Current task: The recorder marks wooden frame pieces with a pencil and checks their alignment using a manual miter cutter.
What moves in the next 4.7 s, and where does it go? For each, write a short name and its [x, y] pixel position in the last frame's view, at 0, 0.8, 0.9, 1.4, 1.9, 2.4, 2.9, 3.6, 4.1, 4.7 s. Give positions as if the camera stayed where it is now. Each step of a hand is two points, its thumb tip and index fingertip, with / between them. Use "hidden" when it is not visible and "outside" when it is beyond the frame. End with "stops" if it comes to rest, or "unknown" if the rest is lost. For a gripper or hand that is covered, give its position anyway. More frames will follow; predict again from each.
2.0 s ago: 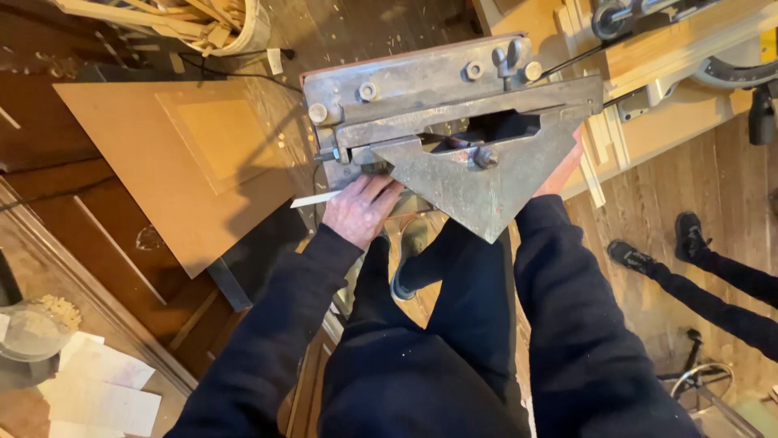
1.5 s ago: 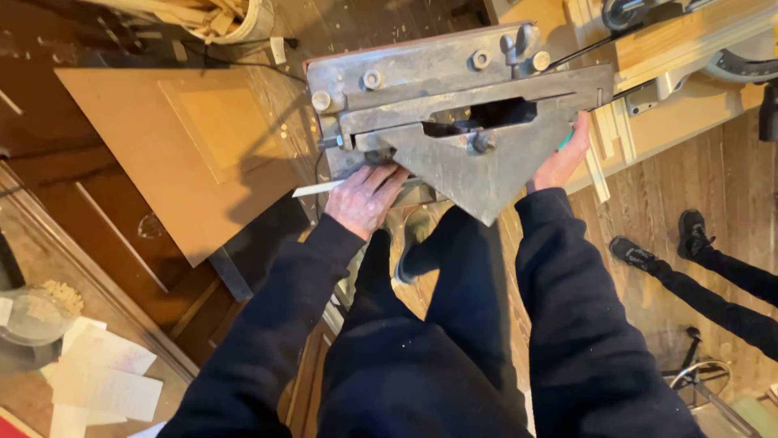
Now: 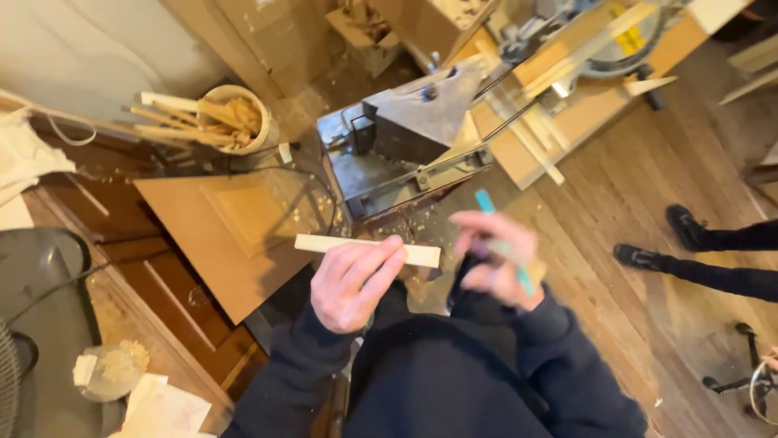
teal pencil: [504, 241] [625, 138] [594, 73] [519, 82] [515, 81] [527, 66] [559, 54] [614, 20] outside [774, 128]
short mitered wooden frame piece: [367, 249] [409, 79] [425, 60] [440, 63] [430, 77] [413, 82] [382, 65] [494, 41] outside outside
short wooden template piece: hidden [626, 56] [584, 28] [496, 36] [496, 30] [496, 30] outside outside outside [734, 103]
left hand: [389, 272]/[398, 248] [470, 88]/[443, 52] [499, 53]/outside [507, 35]/outside [484, 57]/outside [494, 56]/[496, 2] [480, 23]/outside [583, 81]/outside [552, 179]/[547, 130] [687, 117]/[667, 60]
right hand: [478, 269]/[463, 220] [601, 78]/[573, 31] [576, 37]/outside [478, 68]/[463, 48] [458, 82]/[451, 47] [467, 84]/[460, 39] [485, 70]/[480, 29] [565, 6]/[556, 11] outside [734, 127]/[743, 110]

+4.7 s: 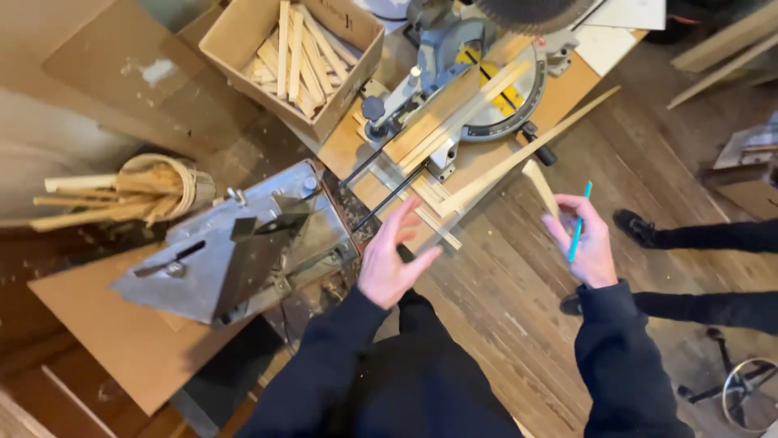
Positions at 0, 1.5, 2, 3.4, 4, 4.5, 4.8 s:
teal pencil: [580, 223] [413, 415] outside outside outside outside outside
short wooden template piece: [543, 195] [322, 408] [273, 430] outside outside outside outside
long wooden molding strip: [525, 152] [323, 388] [264, 419] [229, 414] [247, 427] [256, 426] [256, 427]
left hand: [437, 252]/[411, 195] outside outside outside outside outside outside
right hand: [544, 220]/[553, 202] [360, 428]/[353, 406] outside/[290, 431] outside outside outside outside

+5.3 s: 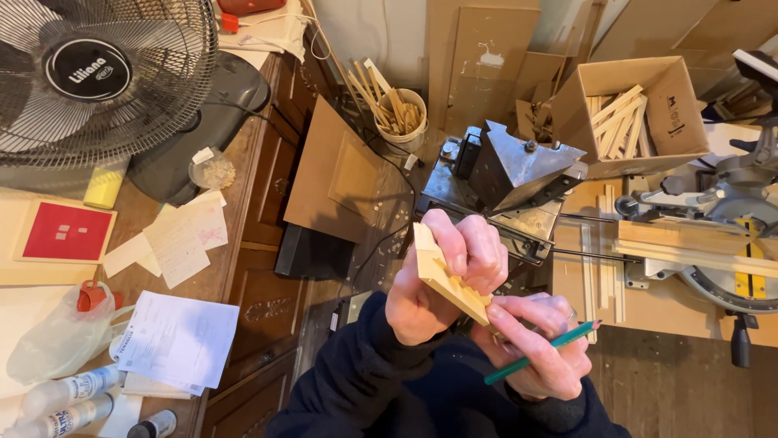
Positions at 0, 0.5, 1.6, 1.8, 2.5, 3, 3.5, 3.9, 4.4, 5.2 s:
teal pencil: [541, 353] [538, 357] [540, 379] [541, 380] [541, 379] [540, 378] [568, 372] [537, 344] [645, 344] [579, 336]
short wooden template piece: [457, 292] [448, 301] [448, 332] [448, 333] [449, 333] [448, 333] [457, 336] [464, 335] [491, 310] [468, 276]
long wooden molding strip: [462, 280] [455, 290] [456, 318] [456, 319] [457, 319] [456, 319] [463, 322] [464, 319] [553, 327] [545, 299]
left hand: [416, 248]/[452, 269] [451, 316]/[452, 279] [426, 355]/[452, 315] [432, 358]/[452, 314] [434, 357]/[454, 313] [434, 358]/[454, 313] [439, 355]/[455, 313] [463, 346]/[508, 306] [473, 322]/[474, 280] [497, 269]/[478, 248]
right hand: [474, 312]/[497, 309] [464, 322]/[494, 316] [465, 355]/[489, 338] [468, 360]/[491, 337] [466, 358]/[492, 335] [467, 360]/[489, 335] [476, 383]/[511, 336] [443, 376]/[451, 315] [525, 364]/[578, 303] [517, 334]/[533, 308]

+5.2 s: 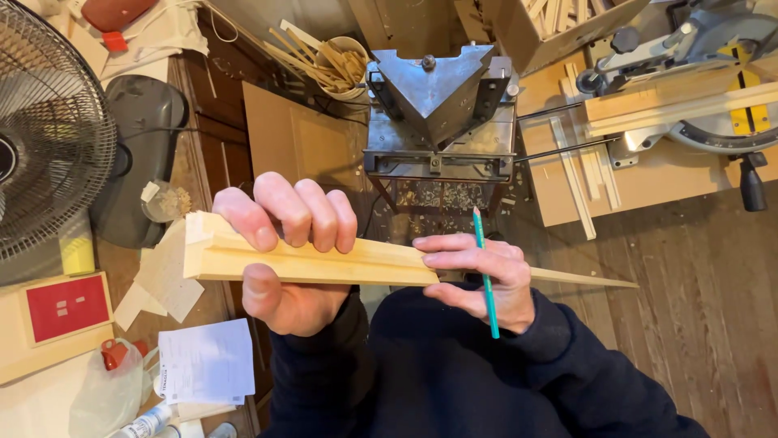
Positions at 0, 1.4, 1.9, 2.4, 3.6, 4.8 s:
teal pencil: [485, 273] [503, 283] [478, 279] [471, 278] [467, 254] [570, 233]
short wooden template piece: [314, 264] [245, 257] [221, 259] [211, 260] [218, 268] [556, 134]
long wooden molding strip: [407, 258] [418, 240] [427, 238] [422, 238] [452, 235] [386, 229]
left hand: [257, 275]/[272, 246] [398, 251]/[379, 216] [397, 248]/[379, 215] [396, 251]/[378, 217] [422, 245]/[399, 206] [391, 200]/[381, 174]
right hand: [427, 289]/[430, 260] [494, 272]/[468, 242] [448, 271]/[454, 260] [446, 271]/[449, 259] [437, 259]/[449, 236] [560, 224]/[553, 225]

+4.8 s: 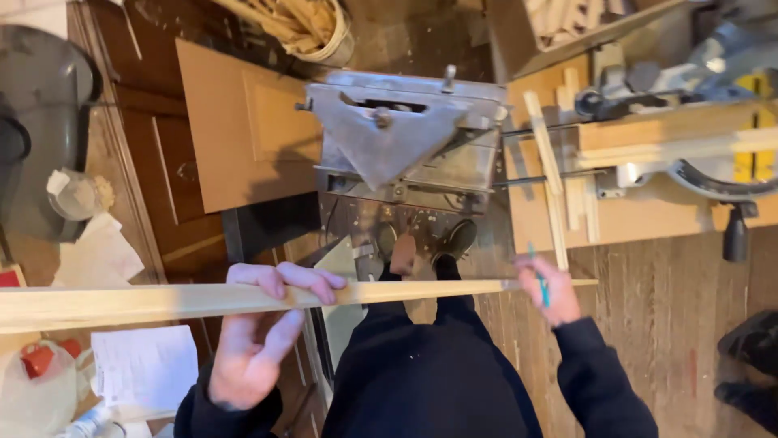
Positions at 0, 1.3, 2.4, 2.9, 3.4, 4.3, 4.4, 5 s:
teal pencil: [539, 276] [629, 203] hidden hidden [464, 205] [460, 205] [466, 206] [468, 186]
long wooden molding strip: [316, 294] [467, 161] [522, 148] [510, 155] [482, 144] [480, 146] [482, 145] [507, 159]
left hand: [297, 320]/[279, 296] [322, 157]/[334, 135] [342, 162]/[361, 141] [355, 159]/[359, 144] [357, 160]/[360, 146] [355, 160]/[358, 146] [355, 161]/[359, 147] [359, 169]/[363, 157]
right hand: [529, 265]/[522, 262] [609, 203]/[607, 194] [501, 198]/[511, 178] [477, 194]/[493, 179] [460, 195]/[457, 177] [456, 192]/[456, 176] [465, 196]/[462, 181] [451, 181]/[461, 173]

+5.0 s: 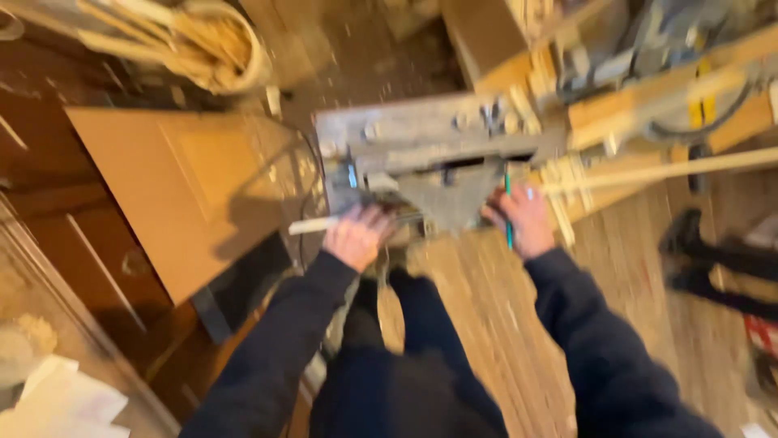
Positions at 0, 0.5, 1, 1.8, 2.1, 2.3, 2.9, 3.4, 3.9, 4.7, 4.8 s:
teal pencil: [508, 207] [499, 200] [527, 208] outside outside outside [636, 197] [531, 191] stops
long wooden molding strip: [583, 183] [633, 170] [603, 187] [764, 183] outside outside [720, 161] stops
right hand: [487, 206]/[496, 196] [477, 212]/[483, 195] [509, 210]/[508, 198] outside [776, 188]/outside [771, 190]/outside [536, 167]/[516, 170] [531, 165]/[519, 162] [523, 167]/[519, 166] stops

